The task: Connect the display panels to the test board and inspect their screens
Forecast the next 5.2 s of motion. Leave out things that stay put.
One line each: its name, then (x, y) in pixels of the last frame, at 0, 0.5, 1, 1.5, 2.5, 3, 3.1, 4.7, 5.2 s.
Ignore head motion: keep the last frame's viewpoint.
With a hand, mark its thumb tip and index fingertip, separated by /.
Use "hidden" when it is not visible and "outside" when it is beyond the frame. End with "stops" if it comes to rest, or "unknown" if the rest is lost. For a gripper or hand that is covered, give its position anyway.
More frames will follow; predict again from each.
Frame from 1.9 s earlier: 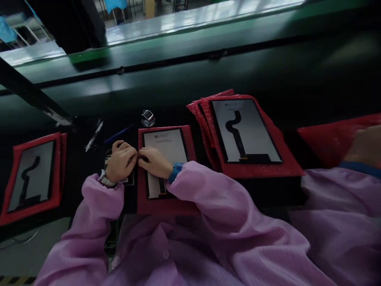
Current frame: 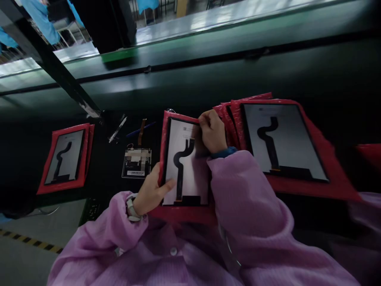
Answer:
display panel on red bubble sleeve: (186, 163) (68, 152) stops
display panel with black ribbon cable: (282, 141) (282, 141) (282, 141) (282, 141) (259, 159) (183, 161) (181, 159) (184, 157) (184, 157)
red bubble sleeve: (287, 149) (287, 149) (287, 149) (287, 149) (257, 164) (182, 165) stops
blue pen: (141, 130) (141, 130) (141, 130) (141, 130) (141, 130) (141, 130) (141, 130) (189, 168) (195, 170)
left hand: (175, 180)/(169, 163) (60, 163)/(57, 161) unknown
right hand: (202, 116)/(199, 121) (170, 125)/(175, 108) (162, 125)/(167, 105) (142, 157)/(140, 148) (219, 191)/(214, 189) (170, 202)/(165, 199) (171, 196)/(166, 195) (171, 158)/(165, 154) (173, 162)/(167, 148)

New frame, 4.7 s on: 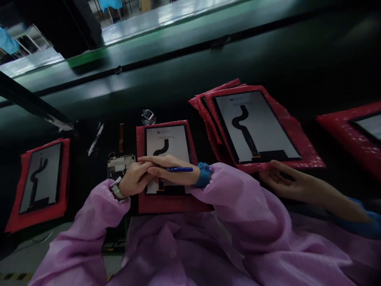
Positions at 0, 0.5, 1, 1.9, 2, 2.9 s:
blue pen: (176, 169) (181, 171) (187, 173) (198, 178) (197, 180) (190, 198)
left hand: (157, 171)/(157, 176) (165, 175)/(162, 176) (137, 151)/(146, 147) (156, 168)/(160, 164) (158, 171)/(163, 167) (168, 198)/(173, 188)

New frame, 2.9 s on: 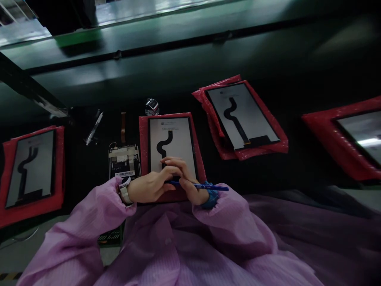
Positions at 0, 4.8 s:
blue pen: (198, 186) (113, 132)

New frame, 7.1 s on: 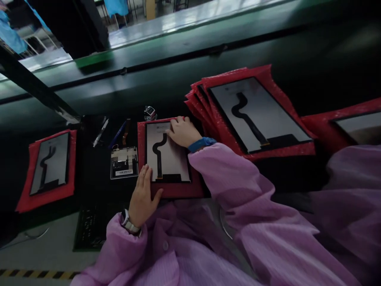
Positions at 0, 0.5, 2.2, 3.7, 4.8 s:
left hand: (160, 188)/(152, 168) (159, 190)/(152, 170) (167, 215)/(172, 205) (166, 197)/(162, 186) (129, 137)/(123, 137)
right hand: (168, 131)/(171, 126) (168, 124)/(169, 124) (162, 177)/(158, 170) unknown

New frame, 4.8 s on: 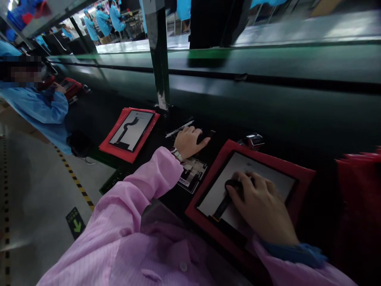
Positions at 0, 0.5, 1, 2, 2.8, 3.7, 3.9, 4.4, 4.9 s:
orange test board flex cable: hidden (210, 135) (212, 131) (222, 153) (223, 168) (224, 168) stops
left hand: (208, 140)/(200, 136) (211, 143)/(210, 127) (216, 133)/(217, 140) (229, 151)/(220, 158) (224, 169)/(217, 172) stops
right hand: (229, 184)/(235, 175) (229, 185)/(234, 173) (236, 183)/(272, 159) (265, 176)/(224, 176) (236, 174)/(234, 180) stops

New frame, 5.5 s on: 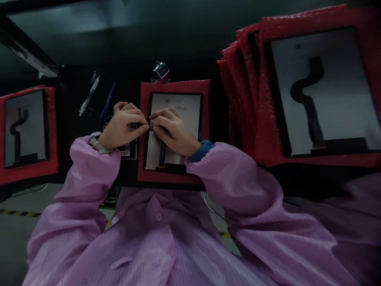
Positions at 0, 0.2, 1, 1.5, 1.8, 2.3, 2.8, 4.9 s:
display panel with black ribbon cable: (173, 133) (173, 133) (173, 133) (171, 132) (173, 132) (129, 124) (124, 122) (167, 128)
orange test board flex cable: (146, 126) (145, 126) (119, 125) (119, 125) (119, 125) hidden hidden hidden
left hand: (149, 127)/(145, 130) (148, 125)/(142, 128) (129, 155)/(133, 144) (144, 166)/(147, 154) (148, 167)/(149, 154) (113, 119)/(122, 108) (101, 117)/(113, 115) (139, 139)/(150, 134)
right hand: (153, 127)/(153, 132) (150, 128)/(151, 132) (168, 109)/(162, 109) (186, 160)/(193, 144) (195, 163)/(204, 142) (112, 174)/(120, 138) (113, 189)/(108, 152) unknown

